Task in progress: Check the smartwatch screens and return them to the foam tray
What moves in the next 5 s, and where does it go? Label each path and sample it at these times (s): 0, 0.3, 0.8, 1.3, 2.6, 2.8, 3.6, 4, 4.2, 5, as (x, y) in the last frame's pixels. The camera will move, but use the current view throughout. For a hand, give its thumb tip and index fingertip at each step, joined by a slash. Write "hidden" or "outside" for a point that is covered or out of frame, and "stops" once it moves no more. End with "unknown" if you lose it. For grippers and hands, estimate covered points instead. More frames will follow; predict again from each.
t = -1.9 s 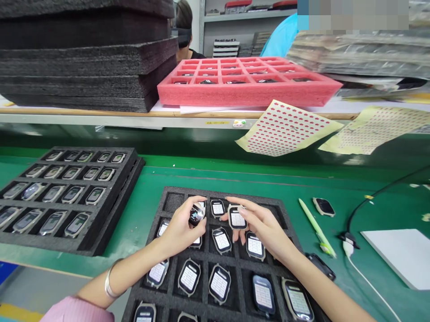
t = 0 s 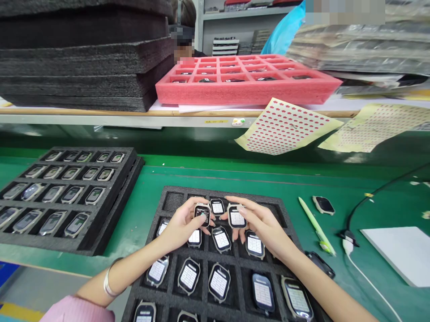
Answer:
smartwatch with dark watch face: (202, 216) (202, 215) (193, 214) (195, 215) (195, 216) (195, 216) (194, 213) (194, 214) (194, 214) (202, 213)
left hand: (209, 214)/(209, 203) (210, 215)/(209, 202) (203, 217)/(206, 202) (205, 219)/(210, 202) (204, 219)/(208, 204) (202, 219)/(205, 206) (203, 215)/(205, 199) stops

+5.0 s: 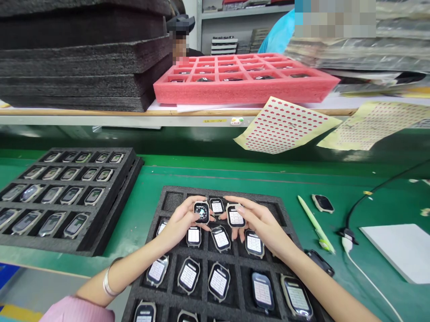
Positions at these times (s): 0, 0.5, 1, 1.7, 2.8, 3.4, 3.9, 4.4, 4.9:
left hand: (203, 214)/(206, 199) (208, 213)/(208, 201) (207, 213)/(207, 202) (202, 219)/(205, 207) stops

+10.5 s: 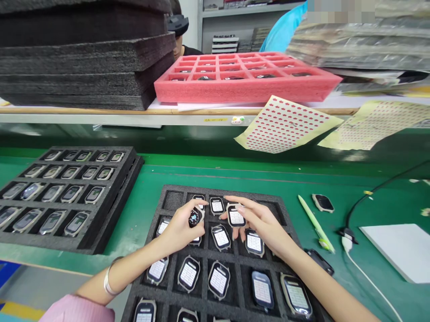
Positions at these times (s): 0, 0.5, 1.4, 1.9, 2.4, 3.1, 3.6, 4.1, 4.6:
smartwatch with dark watch face: (195, 216) (195, 215) (205, 215) (204, 217) (202, 215) (195, 213) stops
left hand: (203, 220)/(209, 204) (203, 220)/(208, 202) (207, 216)/(211, 202) (212, 215)/(211, 203) (210, 219)/(210, 203) (204, 217)/(206, 198) (202, 215)/(206, 198) stops

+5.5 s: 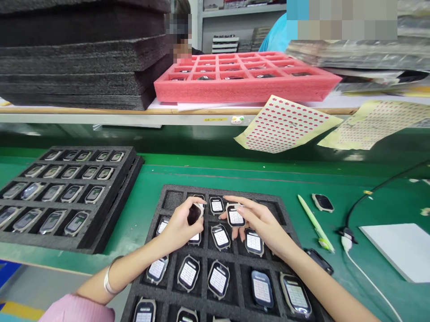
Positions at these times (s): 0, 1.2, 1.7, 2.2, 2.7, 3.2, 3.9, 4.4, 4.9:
smartwatch with dark watch face: (194, 214) (202, 209) (205, 211) (230, 224) (232, 220) (235, 226) stops
left hand: (200, 218)/(206, 203) (206, 219)/(207, 199) (211, 224)/(207, 200) (236, 240)/(237, 207) (235, 232)/(237, 203) (235, 234)/(242, 209) stops
right hand: (234, 206)/(224, 196) (234, 206)/(225, 197) (235, 206)/(226, 192) (243, 229)/(216, 224) (246, 227)/(220, 208) (249, 235)/(221, 217) stops

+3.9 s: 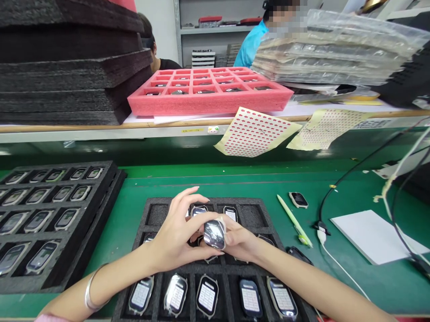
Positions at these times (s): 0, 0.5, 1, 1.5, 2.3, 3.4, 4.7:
smartwatch with dark watch face: (214, 234) (215, 237) (214, 235) (214, 235) (210, 231) (209, 225) (188, 206)
left hand: (216, 245)/(218, 216) (216, 248)/(219, 218) (215, 246)/(218, 218) (215, 244)/(217, 216) (213, 239)/(216, 215) (210, 235)/(213, 214) (202, 218)/(194, 195)
right hand: (226, 240)/(201, 228) (226, 244)/(202, 232) (226, 243)/(201, 230) (224, 241)/(202, 232) (219, 233)/(200, 227) (206, 226)/(203, 218) (221, 204)/(214, 190)

